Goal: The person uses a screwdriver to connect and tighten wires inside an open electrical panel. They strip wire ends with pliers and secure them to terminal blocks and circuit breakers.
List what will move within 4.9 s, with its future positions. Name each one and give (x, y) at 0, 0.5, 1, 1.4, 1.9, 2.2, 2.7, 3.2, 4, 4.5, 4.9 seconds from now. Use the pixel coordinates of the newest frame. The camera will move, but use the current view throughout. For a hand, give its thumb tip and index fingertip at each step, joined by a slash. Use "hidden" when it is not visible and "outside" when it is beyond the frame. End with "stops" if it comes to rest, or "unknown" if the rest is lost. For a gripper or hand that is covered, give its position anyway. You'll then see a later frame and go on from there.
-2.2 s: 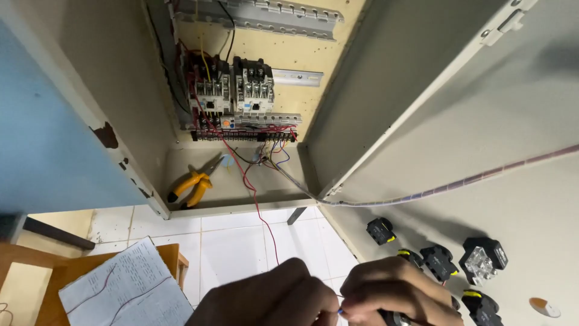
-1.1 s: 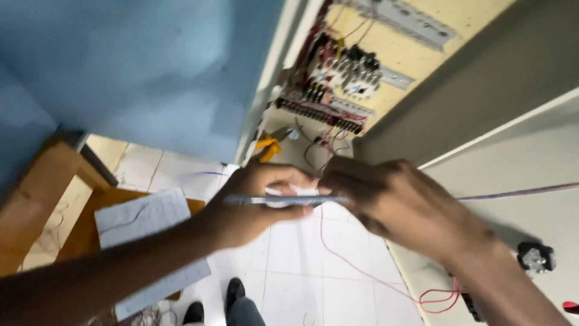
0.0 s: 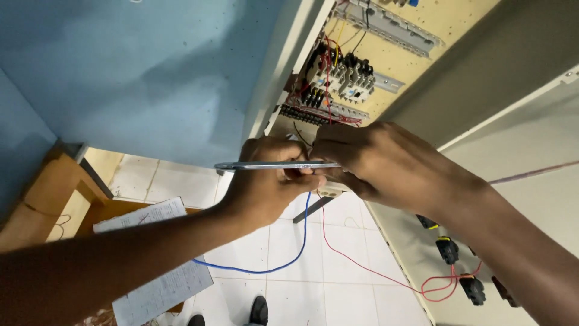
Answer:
green-handled screwdriver: (327, 165) (320, 189) (356, 236) (355, 213) (337, 196) (344, 187) (344, 185) (352, 181) (374, 184) (374, 188) (391, 196)
short blue wire: (276, 269) (274, 270) (272, 271) (294, 251) (289, 132) (301, 244) (314, 228) (326, 212) (321, 244) (312, 246) (304, 248)
left hand: (329, 179)/(307, 180) (268, 250)/(260, 212) (313, 188)/(304, 195) (339, 227)/(333, 215) (334, 203)/(313, 195) (335, 200)/(334, 196) (334, 193)/(318, 194) (341, 197)/(333, 184) (353, 195)/(337, 196) (348, 200)/(328, 193) (366, 206)/(345, 209)
right hand: (339, 172)/(318, 162) (356, 182)/(320, 180) (362, 211)/(339, 212) (371, 194)/(345, 202) (363, 180)/(316, 176) (347, 184)/(332, 176) (350, 183)/(346, 179) (368, 177)/(349, 175) (364, 186)/(358, 175) (365, 191)/(360, 182) (384, 189)/(371, 185)

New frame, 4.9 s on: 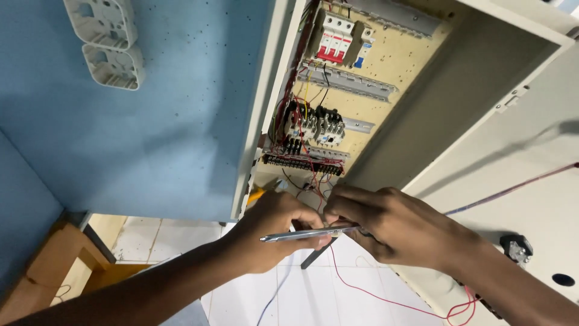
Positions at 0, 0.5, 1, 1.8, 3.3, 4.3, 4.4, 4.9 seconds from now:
green-handled screwdriver: (351, 229) (381, 223) (398, 298) (362, 316) outside (360, 228) (359, 222) (391, 217)
short blue wire: (279, 288) (266, 285) (297, 282) (250, 299) (321, 280) (333, 238) (330, 230) outside
left hand: (332, 240)/(316, 245) (331, 249)/(304, 242) (349, 231)/(316, 230) (266, 276)/(247, 291) (356, 320)/outside (333, 244)/(320, 247) (327, 233)/(311, 240) (351, 237)/(358, 236)
right hand: (345, 223)/(332, 220) (353, 246)/(350, 235) (368, 281)/(360, 275) (381, 286)/(364, 282) (456, 297)/(453, 312) (336, 237)/(337, 236) (333, 229)/(335, 227) (364, 224)/(361, 223)

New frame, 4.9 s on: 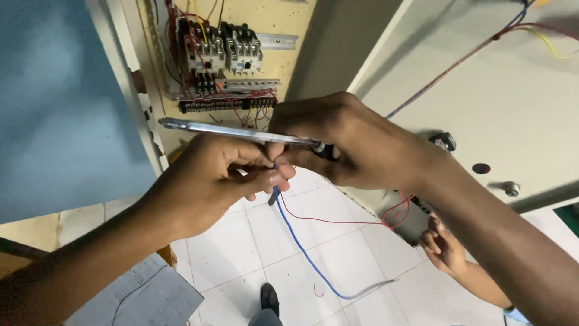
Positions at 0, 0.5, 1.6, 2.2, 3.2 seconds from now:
green-handled screwdriver: (308, 143) (327, 157) (302, 166) (292, 163) (290, 158)
short blue wire: (312, 264) (255, 257) (282, 182) (275, 174) (260, 173)
left hand: (277, 175)/(288, 171) (310, 182)/(297, 181) (288, 189)/(279, 190) (277, 177)/(261, 182) (270, 175)/(249, 185)
right hand: (275, 160)/(276, 159) (302, 166)/(297, 167) (282, 177)/(284, 177) (286, 169)/(253, 164) (262, 165)/(261, 160)

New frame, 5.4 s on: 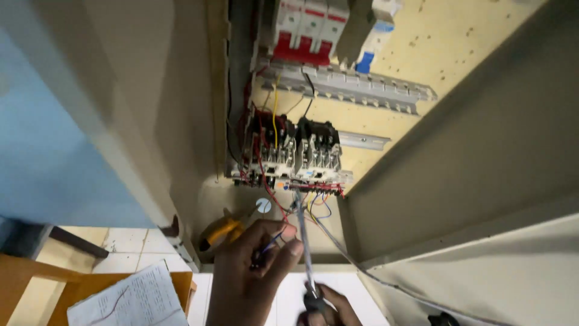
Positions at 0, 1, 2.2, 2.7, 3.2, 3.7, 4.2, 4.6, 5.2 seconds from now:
green-handled screwdriver: (310, 285) hidden (293, 215) (297, 216) (296, 214) (297, 213) (300, 215) (307, 215) (291, 213)
short blue wire: (270, 245) hidden (260, 129) (270, 129) (202, 178) (273, 132) (206, 191) (268, 120) (260, 121)
left hand: (296, 243)/(296, 240) (273, 199)/(276, 222) (249, 136)/(257, 128) (243, 130)/(267, 108) (241, 119)/(265, 96) (249, 129)/(266, 108) (248, 126)/(271, 104) (266, 128)/(268, 105) (269, 123)/(266, 104)

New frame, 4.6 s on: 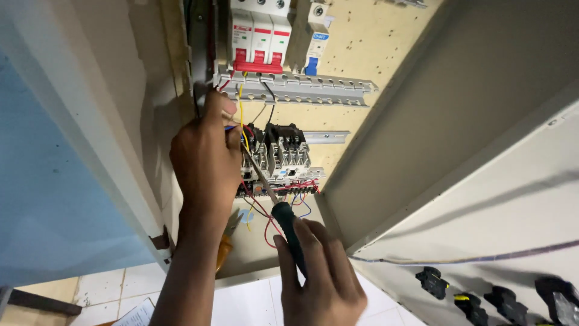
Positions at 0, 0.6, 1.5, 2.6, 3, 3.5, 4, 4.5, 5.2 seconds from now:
green-handled screwdriver: (279, 205) (264, 206) (261, 207) (254, 211) (258, 209) (262, 203) (254, 205) (259, 207) (252, 210)
left hand: (230, 137)/(228, 114) (232, 131)/(225, 113) (232, 131)/(228, 114) (234, 133)/(237, 122) (231, 134)/(238, 123) (230, 134)/(237, 125) (231, 137)/(240, 128) (230, 138)/(238, 130) (227, 136)/(234, 129)
right hand: (280, 233)/(295, 225) (264, 252)/(289, 238) (270, 257)/(279, 247) (241, 258)/(273, 241) (246, 234)/(272, 223) (269, 211)/(267, 225) (252, 241)/(255, 231) (254, 223)/(271, 215) (251, 237)/(266, 245)

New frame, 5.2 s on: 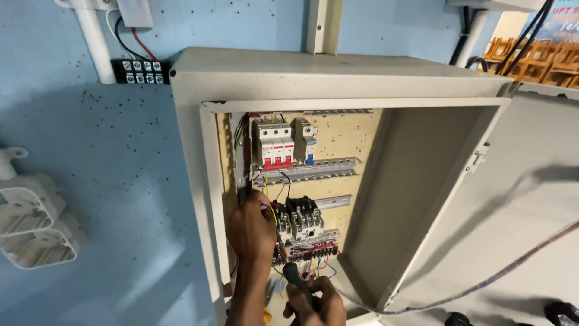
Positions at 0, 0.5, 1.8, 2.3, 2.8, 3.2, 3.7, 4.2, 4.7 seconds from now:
green-handled screwdriver: (289, 265) (293, 265) (282, 270) (272, 267) (277, 266) (278, 273) (275, 261) (273, 263) (277, 268)
short blue wire: (263, 207) (265, 206) (240, 234) stops
left hand: (263, 212)/(268, 206) (263, 212)/(269, 206) (298, 314)/(291, 305) unknown
right hand: (291, 288)/(303, 295) (309, 279)/(293, 296) (284, 276)/(281, 291) (278, 273)/(267, 289) (278, 265)/(263, 267) (269, 265)/(272, 280) (281, 259)/(271, 260) (278, 262)/(261, 259) (272, 260)/(266, 267)

